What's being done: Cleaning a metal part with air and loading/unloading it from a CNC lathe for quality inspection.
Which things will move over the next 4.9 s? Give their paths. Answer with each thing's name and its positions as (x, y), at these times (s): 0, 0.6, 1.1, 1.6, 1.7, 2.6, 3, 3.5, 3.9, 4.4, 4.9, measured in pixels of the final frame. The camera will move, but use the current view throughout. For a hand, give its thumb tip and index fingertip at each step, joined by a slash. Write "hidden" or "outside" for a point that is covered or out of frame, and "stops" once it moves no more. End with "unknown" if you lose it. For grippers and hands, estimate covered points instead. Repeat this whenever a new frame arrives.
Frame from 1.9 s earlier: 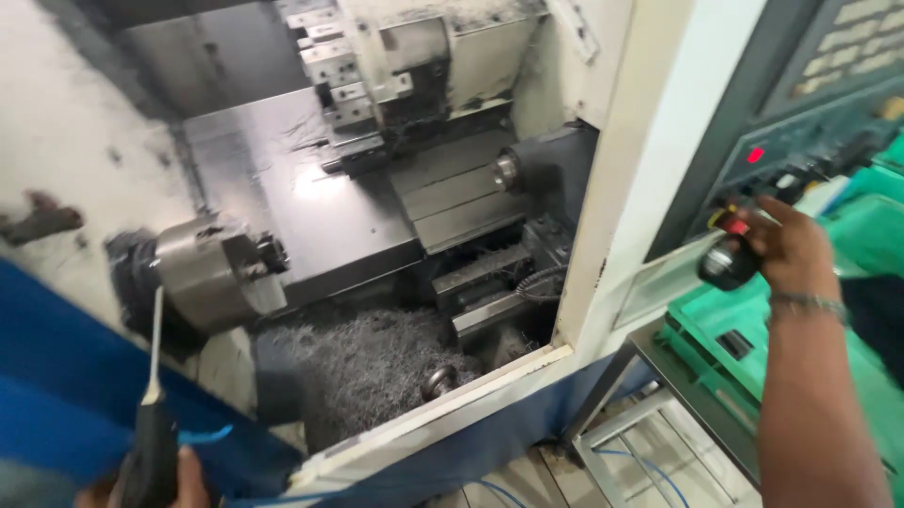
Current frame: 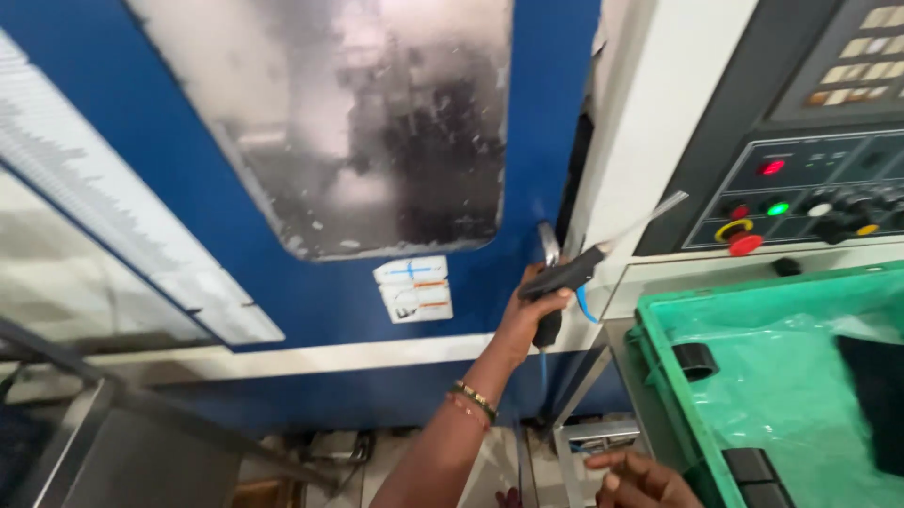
black air blow gun: (568, 271) (417, 446) (383, 450) (530, 471) outside outside outside outside outside outside outside
blue sliding lathe door with window: (374, 176) (379, 226) stops
black metal ring: hidden hidden outside outside (353, 487) (344, 479) (351, 452) (357, 471) (332, 484) stops
left hand: (569, 302)/(563, 282) (466, 506)/(440, 448) (423, 499)/(410, 454) (412, 501)/(422, 460) (375, 458)/(368, 431) (376, 435)/(391, 424) (367, 408)/(371, 416) (376, 441)/(372, 432) (363, 444)/(381, 423) (370, 448)/(381, 429) (354, 465)/(356, 440)
right hand: (604, 466)/(597, 461) (490, 486)/(476, 484) outside/(446, 486) outside/(528, 500) outside outside outside outside outside outside outside

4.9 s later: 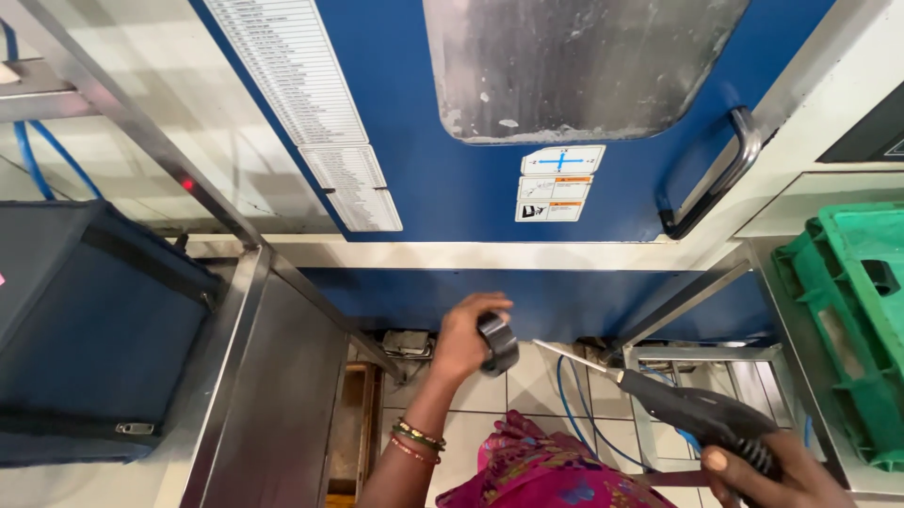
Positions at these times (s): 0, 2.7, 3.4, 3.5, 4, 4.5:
black metal ring: (496, 343) outside outside outside outside outside
left hand: (509, 330)/(513, 308) outside outside outside outside outside

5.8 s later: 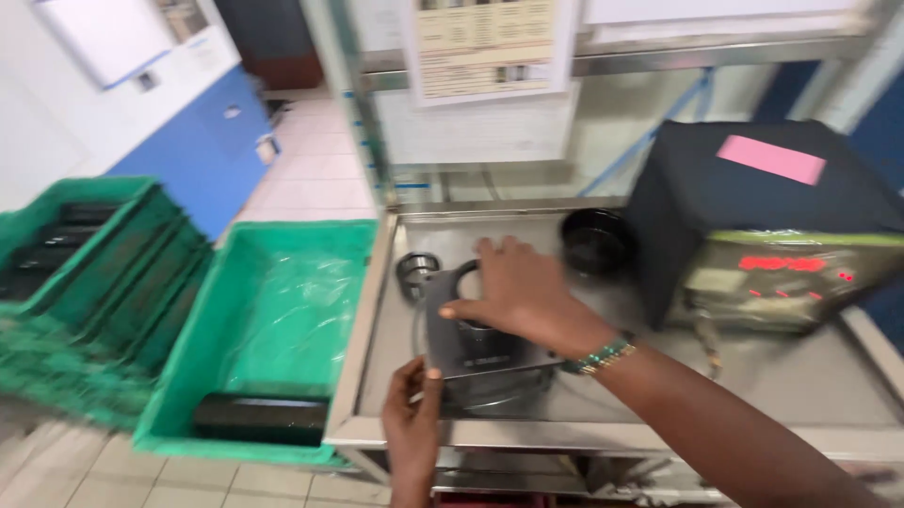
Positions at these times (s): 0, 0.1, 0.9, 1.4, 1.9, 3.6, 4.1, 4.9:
black metal ring: (477, 294) (474, 296) (473, 300) (477, 293) (491, 273) (333, 372) hidden hidden
left hand: (435, 374)/(427, 363) (435, 373)/(426, 361) (434, 375)/(422, 363) (437, 373)/(426, 359) (429, 366)/(407, 349) (264, 345)/(263, 342) outside outside
right hand: (449, 315)/(486, 251) (456, 314)/(486, 247) (473, 326)/(468, 248) (463, 337)/(471, 240) (460, 311)/(471, 234) (796, 489)/(786, 470) outside outside

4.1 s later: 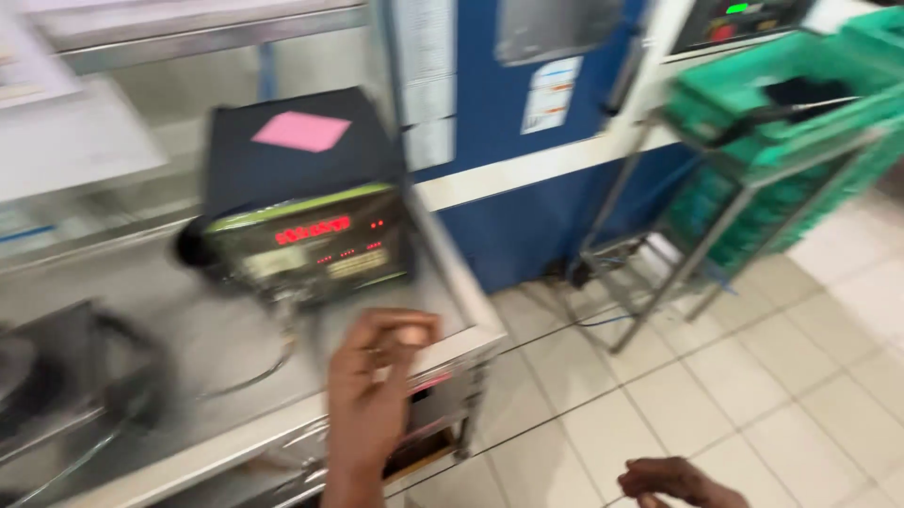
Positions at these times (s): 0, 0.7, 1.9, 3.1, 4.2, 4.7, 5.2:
black air blow gun: (749, 123) (749, 123) (760, 70) (669, 30) (530, 46) (463, 59) (439, 83)
blue sliding lathe door with window: (537, 56) (537, 56) (537, 56) outside (429, 7) (353, 18) (341, 10)
black metal ring: hidden hidden (735, 55) (795, 22) hidden hidden (650, 33)
left hand: (417, 336)/(420, 327) (784, 126)/(782, 129) (758, 83)/(738, 89) (676, 41)/(662, 46) (536, 55)/(522, 58) (469, 66)/(451, 65) (457, 86)/(431, 93)
right hand: (641, 493)/(636, 464) (779, 330)/(752, 335) unknown

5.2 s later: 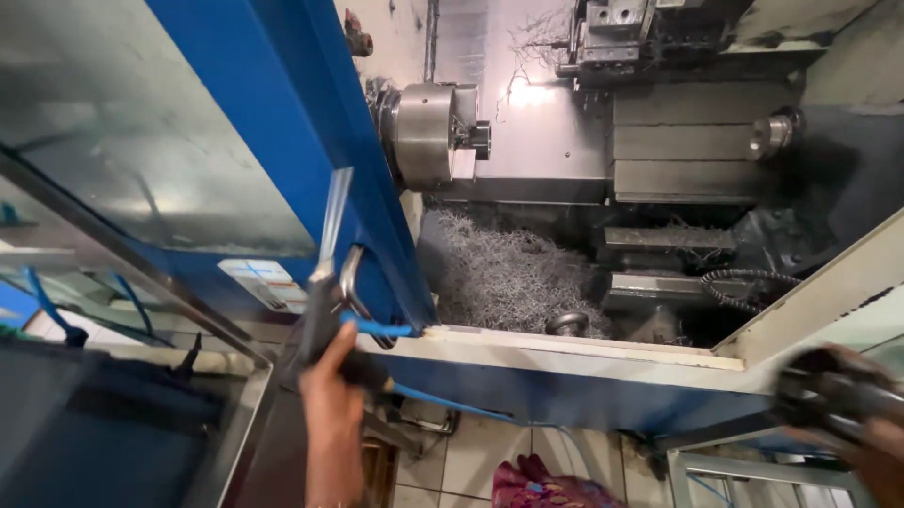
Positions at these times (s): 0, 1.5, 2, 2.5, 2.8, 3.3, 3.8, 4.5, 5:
black air blow gun: (319, 317) hidden hidden (477, 242) (488, 160) (511, 156) (500, 148) (487, 137) (503, 177)
black metal ring: (480, 140) (479, 125) (479, 133) (514, 138) (566, 187) (600, 208) (598, 192) (583, 216) (590, 219)
black metal ring: (819, 388) (512, 61) (502, 64) (533, 65) (594, 104) (638, 126) (632, 96) (609, 134) (620, 135)
right hand: (877, 416)/(836, 354) (535, 63)/(493, 90) (526, 67)/(489, 83) (557, 69)/(521, 87) (623, 115)/(583, 126) (669, 143)/(630, 154) (664, 132)/(625, 132) (633, 154)/(594, 167) (645, 156)/(608, 168)

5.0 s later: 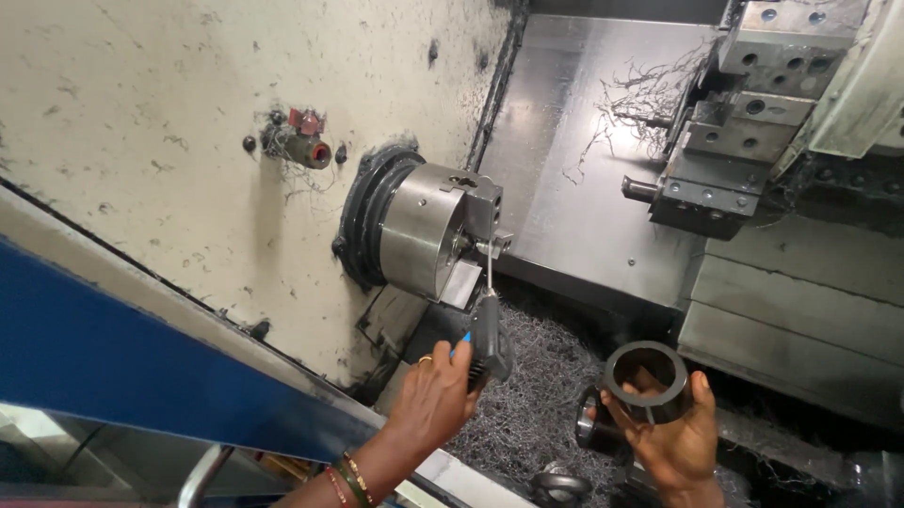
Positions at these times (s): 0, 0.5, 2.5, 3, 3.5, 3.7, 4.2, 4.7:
black air blow gun: (487, 336) (490, 330) hidden hidden (262, 487) (263, 487) (270, 489) (230, 493)
black metal ring: (597, 421) (600, 419) (510, 295) (515, 305) (527, 310) (522, 309) (515, 301) (523, 303)
black metal ring: (647, 381) (649, 380) (505, 249) (501, 253) (517, 259) (517, 261) (503, 249) (500, 247)
left hand: (476, 389)/(464, 349) (488, 373)/(466, 345) unknown
right hand: (702, 375)/(646, 358) (704, 374)/(645, 357) (506, 259)/(508, 242) (498, 257)/(514, 244) (516, 260)/(528, 251) (528, 257)/(521, 249) (503, 253)/(510, 245) (498, 250)/(514, 246)

